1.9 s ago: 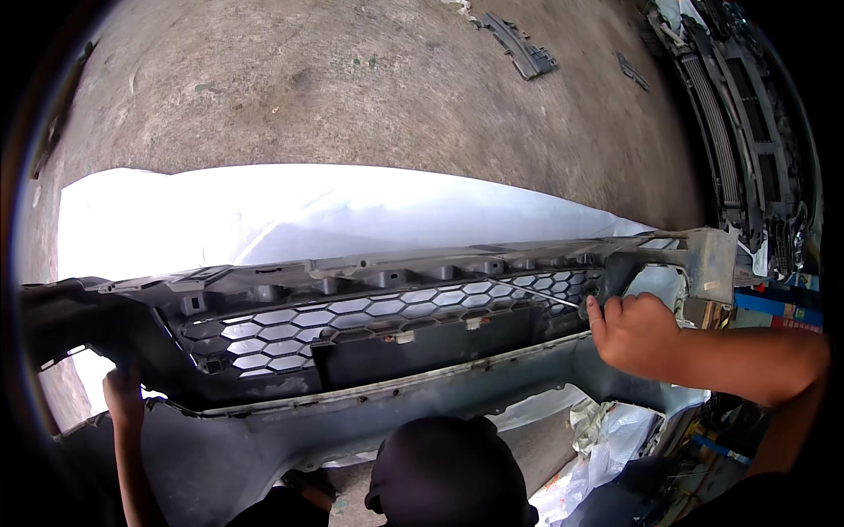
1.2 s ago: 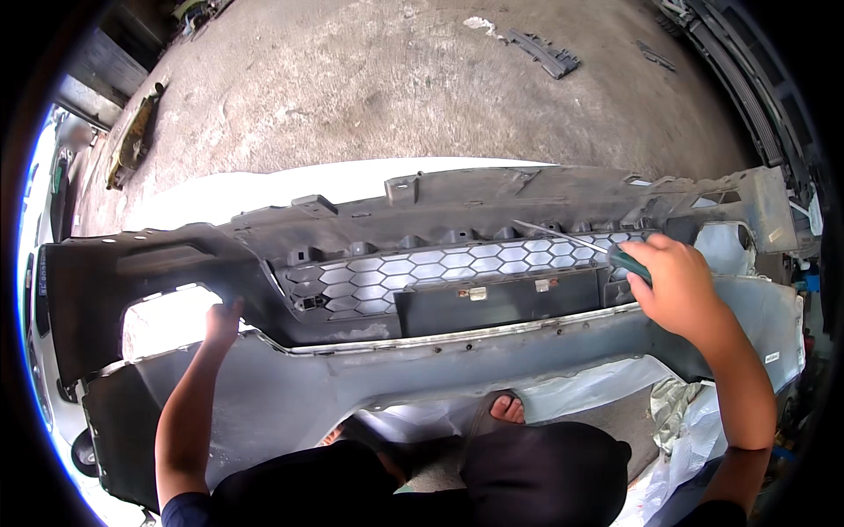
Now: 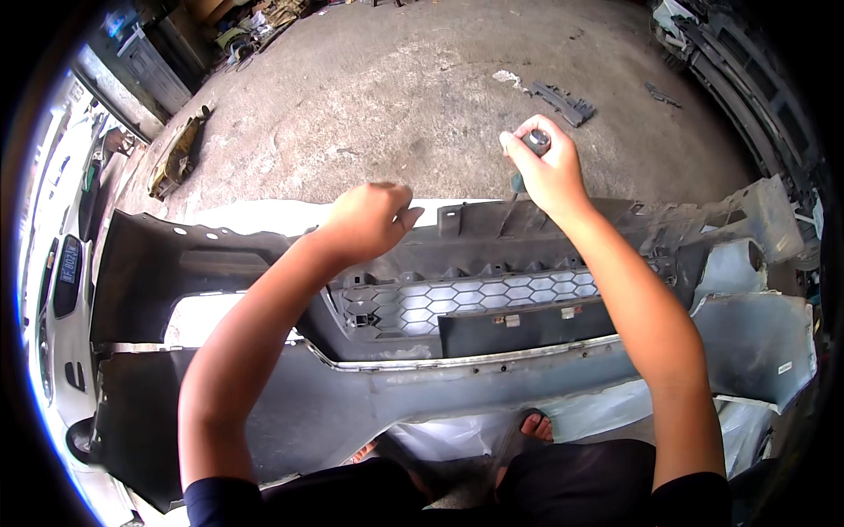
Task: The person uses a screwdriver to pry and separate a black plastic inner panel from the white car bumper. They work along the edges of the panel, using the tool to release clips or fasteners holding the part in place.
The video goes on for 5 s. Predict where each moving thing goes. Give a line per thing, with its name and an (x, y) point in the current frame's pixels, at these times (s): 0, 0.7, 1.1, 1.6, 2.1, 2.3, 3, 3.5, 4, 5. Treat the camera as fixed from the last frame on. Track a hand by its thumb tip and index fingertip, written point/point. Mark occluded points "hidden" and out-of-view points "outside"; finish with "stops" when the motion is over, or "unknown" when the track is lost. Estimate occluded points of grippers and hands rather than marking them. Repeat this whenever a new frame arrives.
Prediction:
green-handled screwdriver: (521, 182) (513, 164) (520, 162) (546, 172) (512, 154) (493, 155) (513, 174) (530, 168) (517, 177) (540, 329)
left hand: (415, 214)/(393, 214) (437, 187)/(425, 184) (454, 183)/(443, 192) (468, 194)/(450, 206) (464, 185)/(446, 205) (465, 184)/(447, 205) (473, 197)/(452, 210) (482, 200)/(461, 214) (484, 204)/(461, 216) (481, 242)/(459, 238)
right hand: (504, 138)/(517, 146) (481, 152)/(494, 159) (489, 142)/(502, 152) (515, 153)/(524, 166) (493, 105)/(500, 121) (471, 104)/(479, 118) (500, 153)/(527, 155) (530, 152)/(545, 157) (530, 168)/(542, 164) (541, 356)/(546, 341)

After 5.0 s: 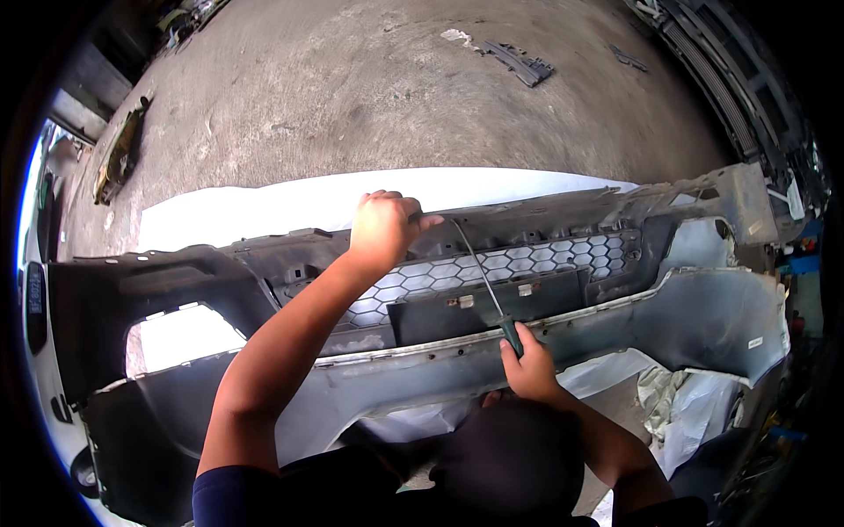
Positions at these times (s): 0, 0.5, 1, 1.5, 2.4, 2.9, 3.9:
green-handled screwdriver: (501, 314) (497, 311) (562, 220) (531, 237) (521, 196) (518, 243) (579, 273)
left hand: (434, 225)/(410, 220) (437, 218)/(408, 215) (432, 197)/(401, 198) (438, 202)/(406, 204) (443, 201)/(411, 208) (441, 204)/(413, 211) (422, 190)/(393, 173)
right hand: (504, 342)/(509, 326) (497, 341)/(508, 323) (593, 243)/(582, 220) (561, 256)/(550, 230) (553, 200)/(538, 186) (550, 260)/(540, 240) (586, 288)/(593, 272)

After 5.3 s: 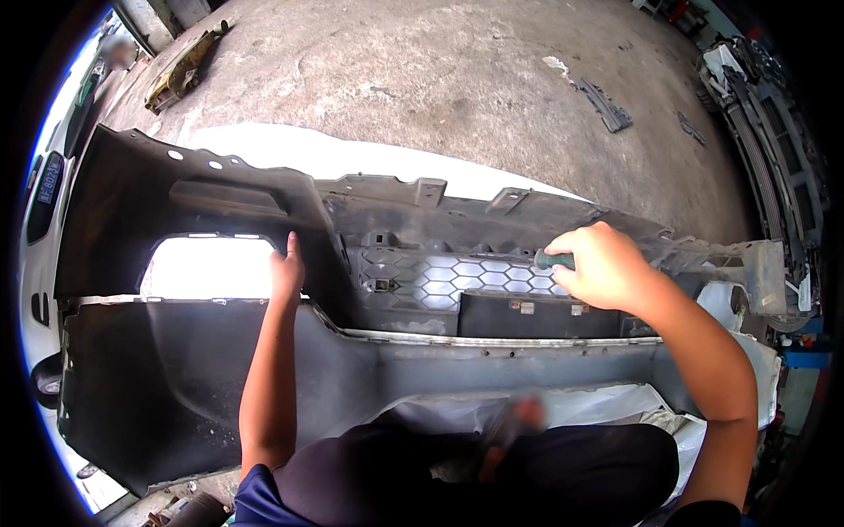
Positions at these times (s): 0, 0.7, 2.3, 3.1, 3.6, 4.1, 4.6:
green-handled screwdriver: (543, 260) (508, 232) hidden (566, 307) (518, 291) (467, 274) (414, 257)
car bumper with black grille panel: (468, 306) (470, 304) (500, 299) (600, 313) (476, 315) (504, 317) (205, 394)
left hand: (292, 234)/(283, 255) (293, 236)/(288, 258) (278, 241)/(284, 239) (331, 205)/(324, 201) (250, 264)/(234, 248) (466, 363)/(454, 342) (407, 302)/(370, 309)
right hand: (562, 268)/(555, 249) (540, 250)/(525, 231) (387, 266)/(385, 262) (566, 332)/(569, 320) (537, 323)/(527, 311) (533, 288)/(523, 278) (418, 272)/(389, 252)

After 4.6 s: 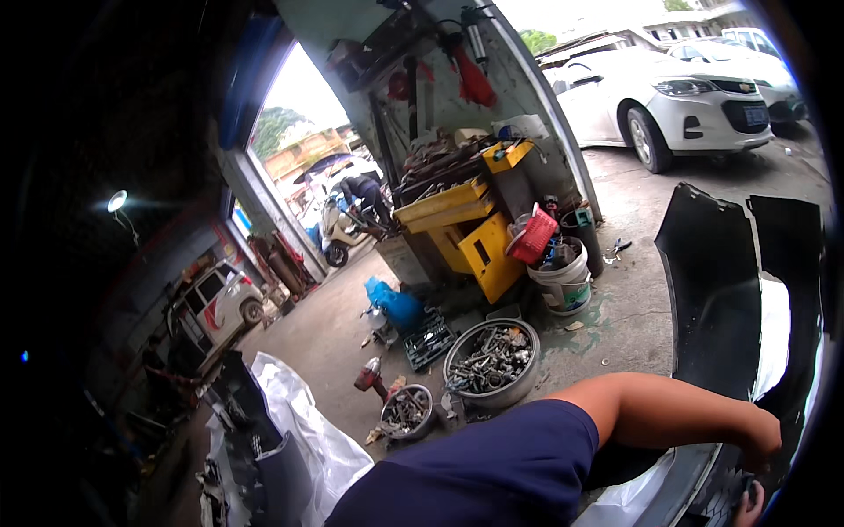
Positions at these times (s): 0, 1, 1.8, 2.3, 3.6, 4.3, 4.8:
car bumper with black grille panel: (745, 356) (672, 499) outside outside outside outside outside
left hand: (752, 473)/(750, 457) outside (667, 515)/outside outside outside/(716, 522) outside outside

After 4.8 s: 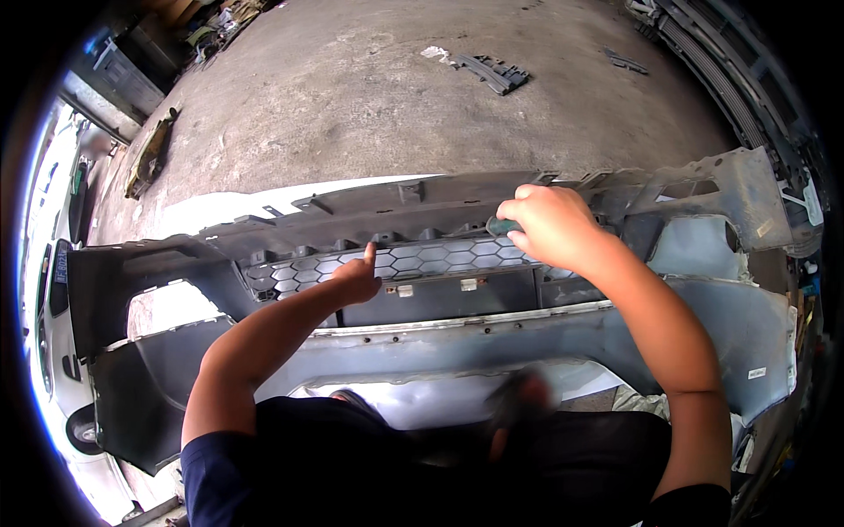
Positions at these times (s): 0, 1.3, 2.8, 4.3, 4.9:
green-handled screwdriver: (496, 227) (459, 262) (652, 150) (572, 154) (572, 155)
car bumper with black grille panel: (422, 290) (414, 288) (435, 283) stops
left hand: (379, 282)/(366, 243) (373, 275)/(363, 241) (357, 289)/(358, 255) (371, 280)/(361, 243) (372, 282)/(363, 244)
right hand: (517, 237)/(509, 219) (472, 290)/(466, 271) (662, 138)/(669, 133) (587, 152)/(582, 132) (588, 153)/(583, 136)

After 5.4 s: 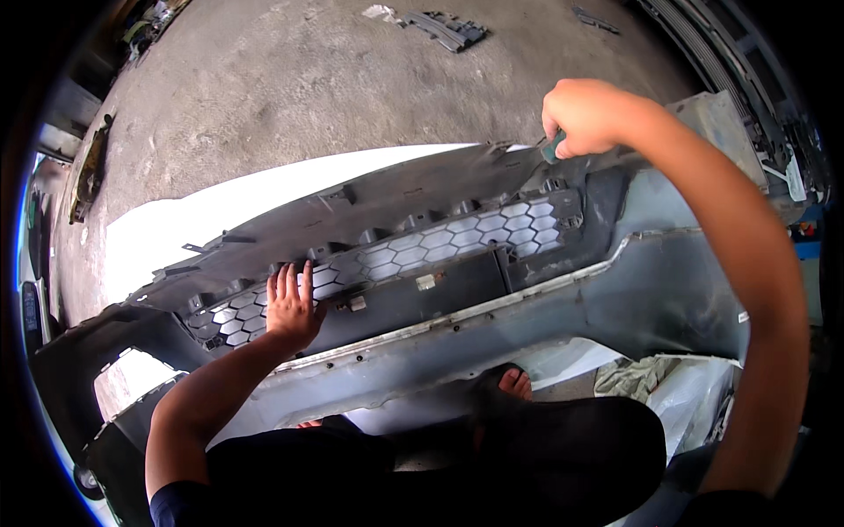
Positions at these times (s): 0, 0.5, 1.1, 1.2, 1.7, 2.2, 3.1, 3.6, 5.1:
green-handled screwdriver: (550, 152) (583, 173) (580, 249) (577, 250) (586, 222) (593, 230) (648, 186) (614, 163) (638, 184)
car bumper with black grille panel: (392, 295) (394, 297) (396, 297) (393, 297) (394, 298) (395, 297) (405, 289) (397, 291) (451, 304)
left hand: (324, 303)/(306, 262) (324, 310)/(307, 269) (322, 311)/(307, 267) (324, 309)/(306, 268) (326, 312)/(307, 269) (331, 312)/(308, 269) (334, 303)/(310, 260) (326, 308)/(302, 265) (470, 288)/(475, 255)
right hand: (564, 151)/(559, 132) (595, 177)/(597, 160) (599, 271)/(603, 250) (595, 275)/(601, 253) (606, 236)/(610, 219) (600, 243)/(604, 230) (659, 201)/(660, 184) (629, 170)/(632, 159) (651, 187)/(654, 188)

